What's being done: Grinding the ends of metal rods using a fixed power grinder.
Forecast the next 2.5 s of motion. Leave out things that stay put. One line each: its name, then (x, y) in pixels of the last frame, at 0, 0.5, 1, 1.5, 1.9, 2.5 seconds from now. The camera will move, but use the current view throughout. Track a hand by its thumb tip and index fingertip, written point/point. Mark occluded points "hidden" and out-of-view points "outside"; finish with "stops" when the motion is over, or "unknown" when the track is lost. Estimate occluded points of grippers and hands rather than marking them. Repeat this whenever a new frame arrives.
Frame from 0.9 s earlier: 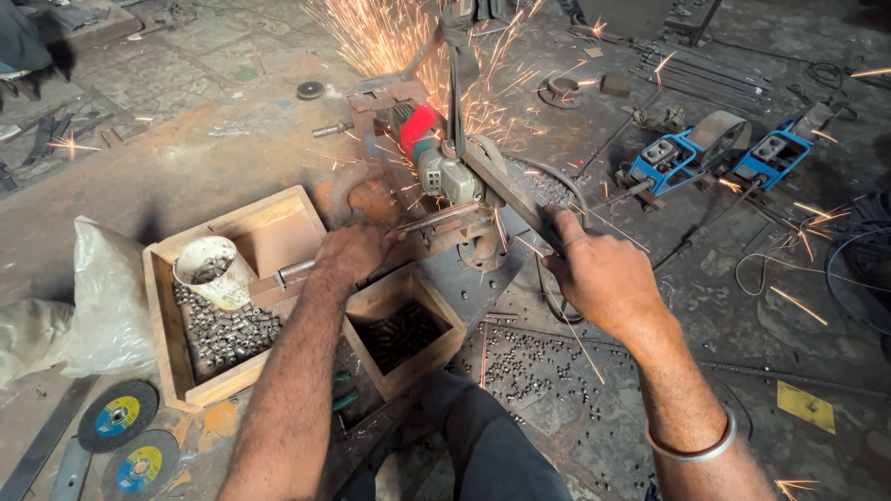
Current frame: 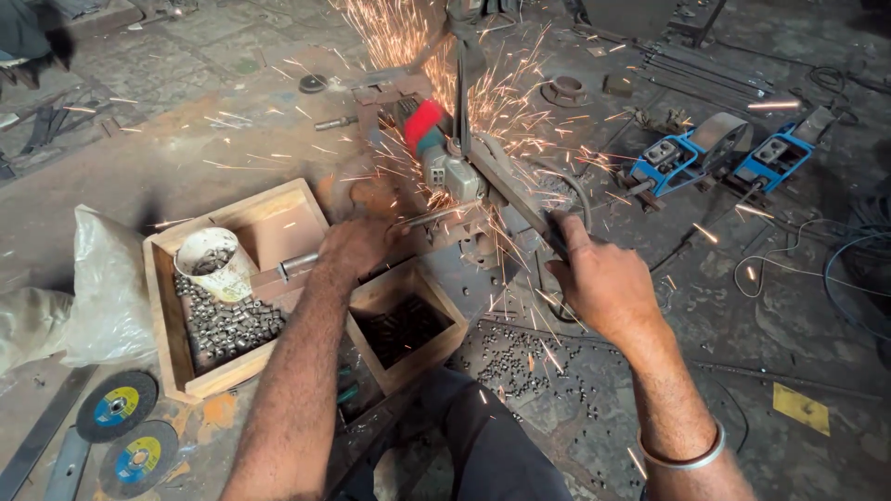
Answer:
metal rod: (394, 227) (395, 226) (394, 228) (394, 228) (396, 226) (363, 290)
left hand: (405, 227)/(391, 234) (406, 225)/(391, 232) (403, 227)/(394, 228) (405, 228)/(389, 234) (402, 231)/(392, 228) (351, 305)/(347, 284)
right hand: (549, 264)/(560, 217) (548, 268)/(559, 219) (546, 267)/(557, 219) (548, 256)/(566, 215) (603, 259)/(648, 219) (549, 338)/(580, 308)

